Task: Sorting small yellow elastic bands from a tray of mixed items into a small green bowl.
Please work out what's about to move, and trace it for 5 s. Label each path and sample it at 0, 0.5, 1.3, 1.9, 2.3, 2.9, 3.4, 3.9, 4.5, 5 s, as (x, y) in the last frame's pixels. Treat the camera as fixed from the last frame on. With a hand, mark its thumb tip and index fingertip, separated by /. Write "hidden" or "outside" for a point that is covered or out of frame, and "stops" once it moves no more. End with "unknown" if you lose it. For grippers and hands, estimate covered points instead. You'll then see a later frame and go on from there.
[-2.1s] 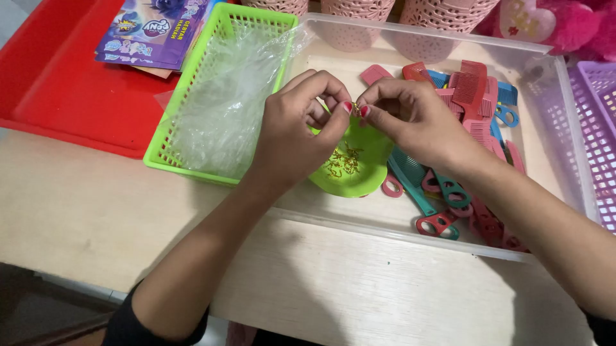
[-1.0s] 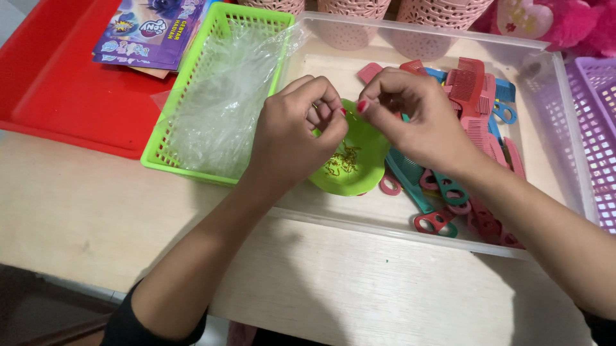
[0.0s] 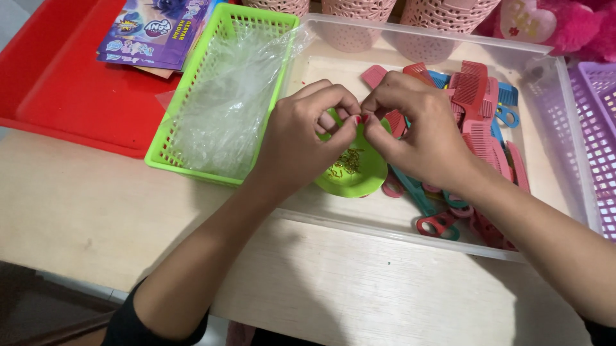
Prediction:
small bunch of gold safety pins: (362, 116) (359, 120) (356, 106) (355, 102) (356, 93) (355, 106) (360, 107) (366, 113) (363, 109) (359, 103)
left hand: (349, 120)/(356, 120) (358, 120)/(353, 126) (342, 106)/(350, 109) (342, 105)/(347, 101) (343, 99)/(346, 94) (342, 109)/(349, 111) (349, 108)/(356, 111) (360, 113)/(365, 110) (353, 106)/(358, 110) (346, 105)/(350, 107)
right hand: (371, 118)/(367, 120) (368, 121)/(366, 126) (368, 103)/(366, 103) (371, 99)/(367, 103) (376, 93)/(372, 97) (361, 103)/(366, 103) (368, 106)/(370, 110) (379, 113)/(376, 117) (372, 108)/(371, 115) (371, 97)/(375, 102)

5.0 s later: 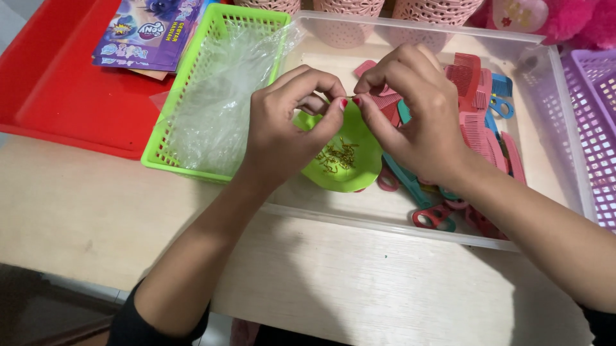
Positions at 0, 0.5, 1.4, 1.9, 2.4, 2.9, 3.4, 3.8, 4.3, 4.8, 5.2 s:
small bunch of gold safety pins: (349, 97) (349, 100) (343, 105) (345, 109) (365, 105) (356, 110) (358, 110) (357, 115) (358, 109) (362, 110) (364, 112)
left hand: (336, 100)/(340, 102) (335, 101)/(340, 103) (327, 113)/(340, 100) (333, 115)/(343, 101) (356, 119)/(363, 91) (352, 112)/(352, 111) (350, 109)/(355, 112) (347, 107)/(355, 110) (345, 111)/(347, 98) (354, 113)/(353, 111) (355, 115)/(355, 115)
right hand: (361, 91)/(365, 96) (357, 92)/(361, 101) (357, 131)/(353, 117) (360, 124)/(345, 126) (378, 99)/(376, 93) (367, 109)/(361, 108) (363, 116)/(363, 115) (362, 120)/(360, 114) (365, 112)/(363, 108) (367, 108)/(366, 107) (374, 104)/(373, 106)

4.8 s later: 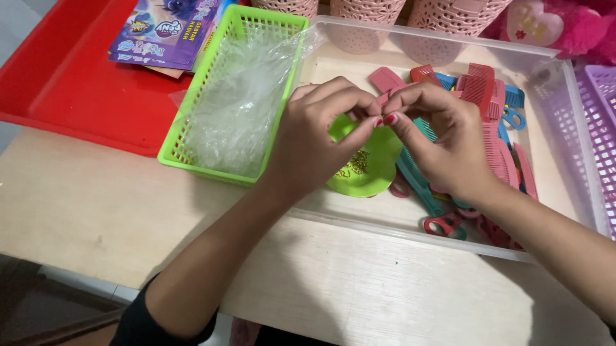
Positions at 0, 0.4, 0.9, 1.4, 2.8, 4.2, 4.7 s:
small bunch of gold safety pins: (382, 116) (385, 118) (382, 118) (382, 115) (377, 118) (365, 110) (365, 113)
left hand: (375, 119)/(375, 117) (377, 121)/(377, 121) (372, 121)/(372, 125) (371, 117)/(371, 122) (365, 119)/(366, 121) (353, 123)/(366, 109) (355, 126)/(364, 113)
right hand: (386, 115)/(385, 113) (395, 111)/(393, 113) (393, 109)/(390, 113) (394, 110)/(392, 112) (388, 121)/(389, 122) (377, 137)/(365, 129) (370, 167)/(355, 157)

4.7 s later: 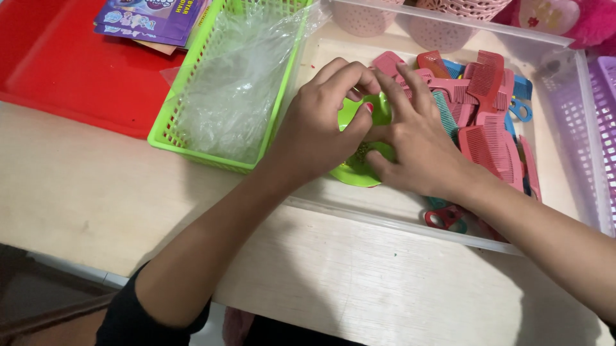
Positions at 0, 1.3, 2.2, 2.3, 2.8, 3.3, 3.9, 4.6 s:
small bunch of gold safety pins: (373, 99) (377, 101) (369, 113) (370, 112) (395, 115) (412, 142) (409, 148) (398, 148)
left hand: (361, 113)/(372, 99) (365, 112)/(375, 103) (350, 115)/(369, 113) (353, 115)/(367, 111) (387, 121)/(396, 115) (409, 147)/(407, 144) (406, 147)/(407, 148) (388, 149)/(391, 153)
right hand: (374, 157)/(358, 146) (364, 153)/(367, 139) (377, 118)/(376, 119) (377, 120)/(375, 119) (396, 108)/(410, 88) (418, 141)/(433, 129) (410, 154)/(416, 150) (399, 151)/(409, 147)

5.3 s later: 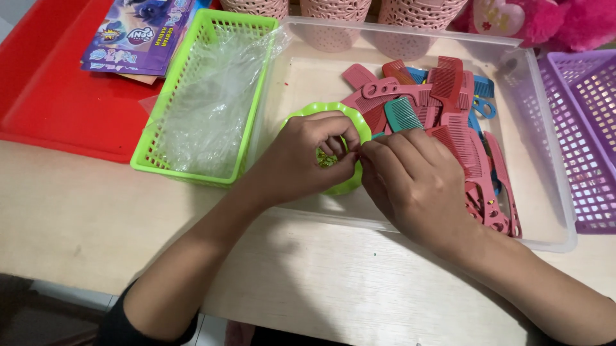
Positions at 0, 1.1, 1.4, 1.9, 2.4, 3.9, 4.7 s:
small bunch of gold safety pins: (359, 153) (363, 152) (380, 151) (369, 151) (365, 164) (375, 172) (379, 151)
left hand: (354, 155)/(351, 155) (358, 159)/(355, 157) (376, 159)/(375, 150) (363, 156)/(365, 152) (362, 167)/(356, 167) (367, 175)/(360, 177) (374, 151)/(373, 150)
right hand: (360, 156)/(366, 149) (367, 149)/(372, 147) (391, 146)/(393, 151) (371, 159)/(376, 148) (368, 159)/(377, 158) (385, 165)/(391, 166) (387, 153)/(393, 160)

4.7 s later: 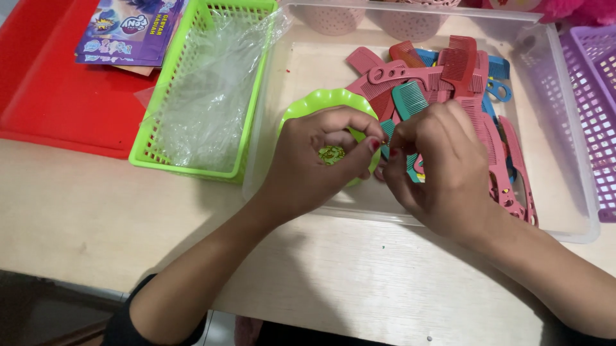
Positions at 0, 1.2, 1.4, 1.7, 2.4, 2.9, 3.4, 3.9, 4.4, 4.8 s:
small bunch of gold safety pins: (384, 141) (382, 161) (393, 138) (392, 141) (382, 149) (391, 158) (396, 159) (392, 169) (386, 148) (325, 97)
left hand: (379, 142)/(378, 141) (379, 154)/(377, 163) (373, 142)/(381, 134) (384, 146)/(376, 136) (378, 144)/(375, 151) (371, 140)/(380, 155) (384, 145)/(386, 157) (386, 167)/(380, 169) (379, 150)/(376, 151) (311, 97)/(321, 102)
right hand: (393, 143)/(400, 150) (394, 162)/(395, 165) (398, 141)/(402, 141) (396, 141)/(397, 143) (385, 141)/(392, 152) (396, 150)/(392, 157) (400, 159)/(402, 176) (394, 163)/(398, 172) (391, 145)/(394, 161) (351, 148)/(352, 146)

